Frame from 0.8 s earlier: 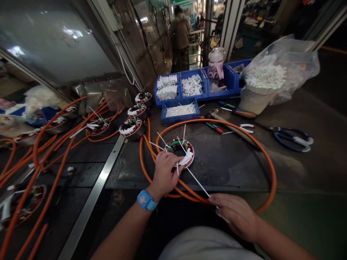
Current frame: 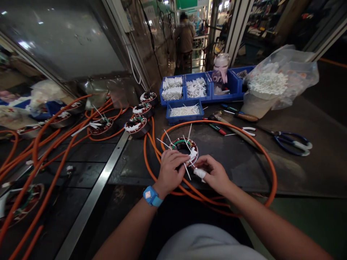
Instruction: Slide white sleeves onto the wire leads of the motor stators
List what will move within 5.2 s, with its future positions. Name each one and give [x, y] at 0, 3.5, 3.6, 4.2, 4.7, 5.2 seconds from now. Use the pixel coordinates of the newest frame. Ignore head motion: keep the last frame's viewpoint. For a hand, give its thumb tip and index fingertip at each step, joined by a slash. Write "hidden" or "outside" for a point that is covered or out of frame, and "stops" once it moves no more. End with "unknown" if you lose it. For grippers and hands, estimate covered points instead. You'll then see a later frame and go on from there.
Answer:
blue-handled scissors: [285, 140] [299, 142] [283, 156] [210, 163] [214, 152] [191, 142]
left hand: [186, 163]/[191, 160] [185, 164]/[185, 158] [182, 159]/[184, 157] [177, 153]/[177, 152] [181, 138]/[183, 138] [172, 136]/[175, 138]
right hand: [195, 172]/[196, 166] [293, 142]/[283, 135] [272, 153]/[261, 144] [216, 160]/[210, 158] [216, 152]/[211, 146] [195, 142]/[193, 141]

